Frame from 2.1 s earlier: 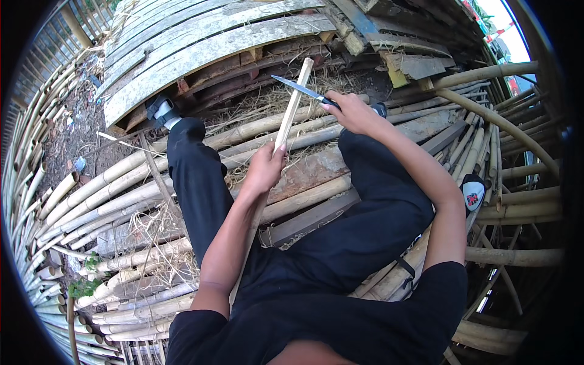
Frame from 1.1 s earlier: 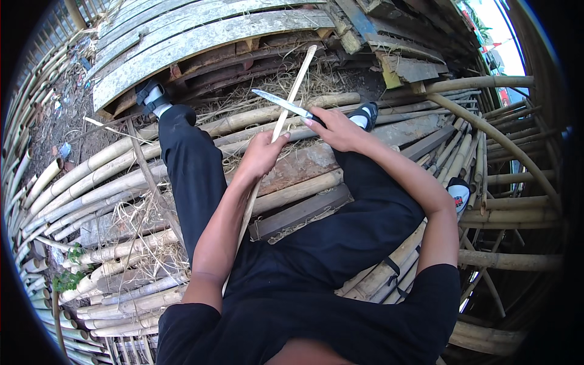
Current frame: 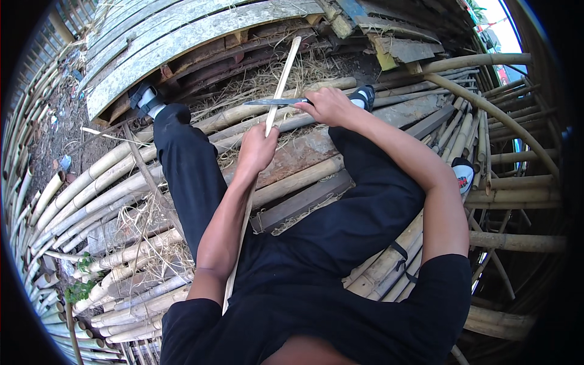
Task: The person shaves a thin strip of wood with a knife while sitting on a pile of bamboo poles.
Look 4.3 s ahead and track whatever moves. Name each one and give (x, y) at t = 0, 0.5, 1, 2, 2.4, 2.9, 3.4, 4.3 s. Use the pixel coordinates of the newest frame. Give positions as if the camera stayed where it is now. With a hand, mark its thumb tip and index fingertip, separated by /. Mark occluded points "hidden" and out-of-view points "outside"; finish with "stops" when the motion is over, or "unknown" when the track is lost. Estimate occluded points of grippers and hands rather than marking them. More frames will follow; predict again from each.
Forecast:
knife with black handle: (287, 101) (360, 54) (305, 80) (303, 100) (380, 51) (287, 109) (286, 99) (347, 55)
left hand: (275, 128)/(270, 138) (273, 134)/(267, 144) (289, 128)/(281, 142) (276, 133)/(270, 140) (275, 137)/(267, 147) (280, 126)/(277, 141) (274, 125)/(269, 139) (281, 136)/(280, 152)
right hand: (296, 106)/(314, 104) (359, 64)/(366, 77) (322, 87)/(329, 92) (310, 103)/(320, 98) (380, 60)/(382, 71) (300, 113)/(308, 113) (298, 103)/(311, 101) (352, 62)/(360, 72)

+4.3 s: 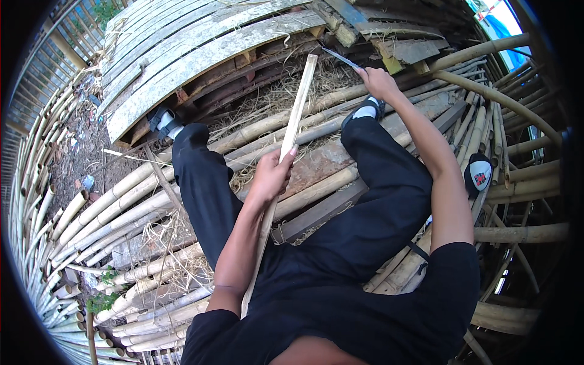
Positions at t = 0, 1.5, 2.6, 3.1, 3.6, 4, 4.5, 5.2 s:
knife with black handle: (352, 65) (367, 66) (314, 87) (296, 113) (322, 95) (301, 113) (369, 69) (357, 92)
left hand: (295, 151)/(295, 165) (287, 152)/(286, 159) (291, 152)/(292, 163) (283, 149)/(286, 164) (294, 155)/(294, 170) (288, 153)/(289, 167) (283, 167)/(284, 180) (295, 157)/(292, 169)
right hand: (358, 71)/(367, 81) (369, 74)/(374, 84) (322, 92)/(337, 100) (307, 116)/(319, 119) (329, 97)/(345, 104) (313, 115)/(325, 117) (361, 79)/(372, 87) (360, 100)/(365, 100)

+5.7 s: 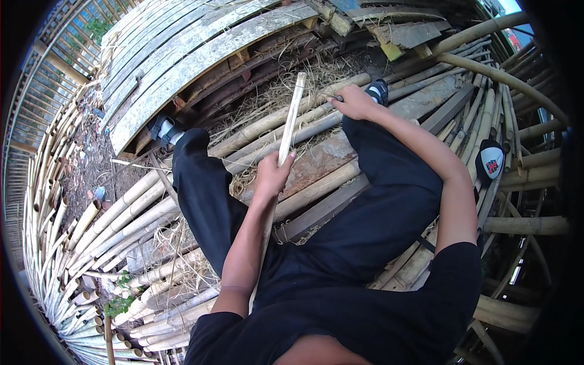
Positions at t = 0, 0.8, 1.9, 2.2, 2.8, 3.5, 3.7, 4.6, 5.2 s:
knife with black handle: (332, 97) (312, 102) (315, 102) (321, 90) (311, 107) (319, 92) (308, 107) (316, 90) (301, 110)
left hand: (294, 154)/(288, 161) (301, 154)/(295, 164) (296, 154)/(290, 165) (294, 160)/(289, 170) (290, 160)/(286, 168) (298, 161)/(295, 174) (291, 159)/(290, 171) stops
right hand: (332, 102)/(343, 103) (317, 109)/(330, 107) (331, 104)/(334, 102) (335, 94)/(339, 91) (326, 109)/(330, 105) (340, 101)/(345, 99) (315, 120)/(329, 119) (323, 97)/(335, 99) (316, 106)/(326, 102)

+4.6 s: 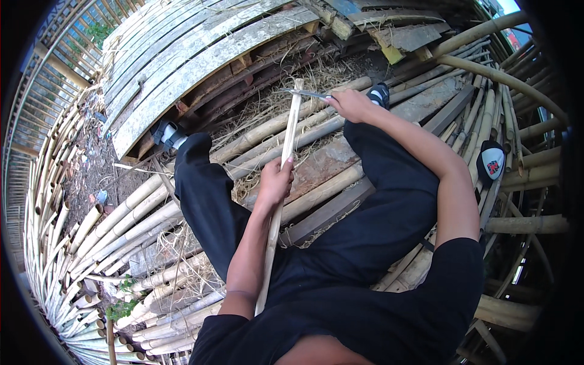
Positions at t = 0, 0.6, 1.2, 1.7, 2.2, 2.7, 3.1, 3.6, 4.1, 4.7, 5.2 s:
thin pale wood strip: (286, 161) (284, 165) (288, 163) (281, 163) (285, 165) (293, 163) (299, 179) (297, 195) (308, 190) (317, 203) (312, 183)
knife with black handle: (318, 95) (304, 115) (322, 93) (329, 97) (329, 85) (315, 76) (355, 63) (374, 61) (379, 60) (394, 52) (356, 50)
left hand: (293, 160)/(292, 172) (292, 161)/(292, 174) (293, 162)/(293, 173) (287, 162)/(289, 174) (291, 162)/(292, 174) (297, 166)/(297, 175) (372, 352)/(378, 348) outside outside (307, 246)/(303, 251) (305, 227)/(303, 247)
right hand: (326, 102)/(337, 104) (319, 112)/(329, 107) (331, 98)/(342, 98) (336, 99)/(346, 103) (330, 91)/(343, 104) (307, 96)/(320, 104) (336, 80)/(351, 90) (358, 72)/(371, 83) (360, 74)/(372, 85) (378, 61)/(385, 76) (358, 58)/(355, 77)

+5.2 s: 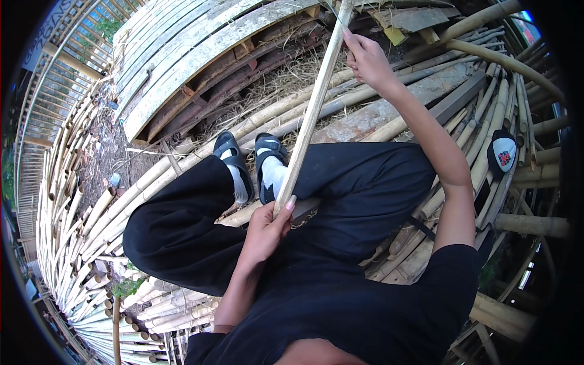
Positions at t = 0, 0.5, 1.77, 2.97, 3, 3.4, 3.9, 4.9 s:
thin pale wood strip: (297, 157) (289, 161) (290, 173) (292, 171) (291, 168) (293, 169) (293, 163) (293, 161)
knife with black handle: (343, 26) (319, 118) (318, 119) (358, 71) (360, 68) (331, 89) (326, 96) (309, 134)
left hand: (291, 201)/(290, 222) (283, 191)/(285, 211) (286, 198)/(286, 217) (283, 199)/(281, 217) (283, 200)/(282, 217) (288, 201)/(286, 220) (300, 170)/(295, 174) (300, 156)/(298, 173)
right hand: (344, 34)/(344, 54) (326, 124)/(335, 125) (324, 119)/(334, 124) (358, 75)/(365, 87) (358, 75)/(364, 87) (324, 97)/(324, 111) (314, 106)/(317, 115) (316, 140)/(326, 142)

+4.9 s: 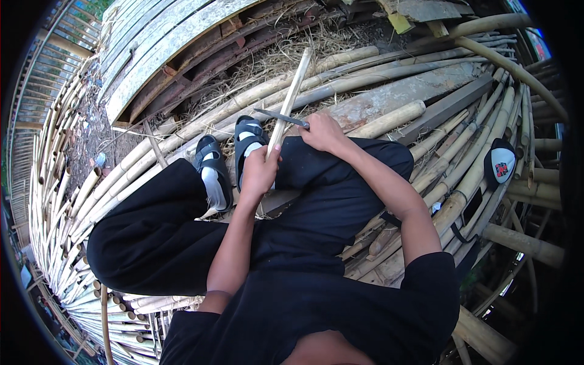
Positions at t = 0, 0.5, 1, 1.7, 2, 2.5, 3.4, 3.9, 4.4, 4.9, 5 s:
thin pale wood strip: (272, 151) (273, 157) (271, 158) (266, 155) (266, 156) (268, 160) (264, 154) (264, 157) (269, 155) (271, 154) (265, 163)
knife with black handle: (294, 120) (297, 129) (293, 127) (289, 132) (289, 130) (304, 106) (286, 119) (295, 103) (294, 103) (302, 95) (360, 57)
left hand: (279, 146)/(277, 163) (279, 149)/(276, 165) (277, 152)/(272, 166) (270, 150)/(269, 164) (271, 149)/(268, 162) (274, 153)/(272, 169) (269, 153)/(265, 163) (270, 153)/(268, 167) (272, 151)/(270, 164) (274, 152)/(272, 170) (265, 159)/(264, 179)
right hand: (300, 128)/(311, 130) (304, 137)/(311, 136) (305, 132)/(306, 130) (298, 137)/(303, 136) (298, 133)/(299, 132) (309, 112)/(316, 112) (297, 124)/(304, 121) (305, 115)/(312, 113) (303, 115)/(310, 115) (322, 93)/(327, 93) (356, 74)/(362, 77)

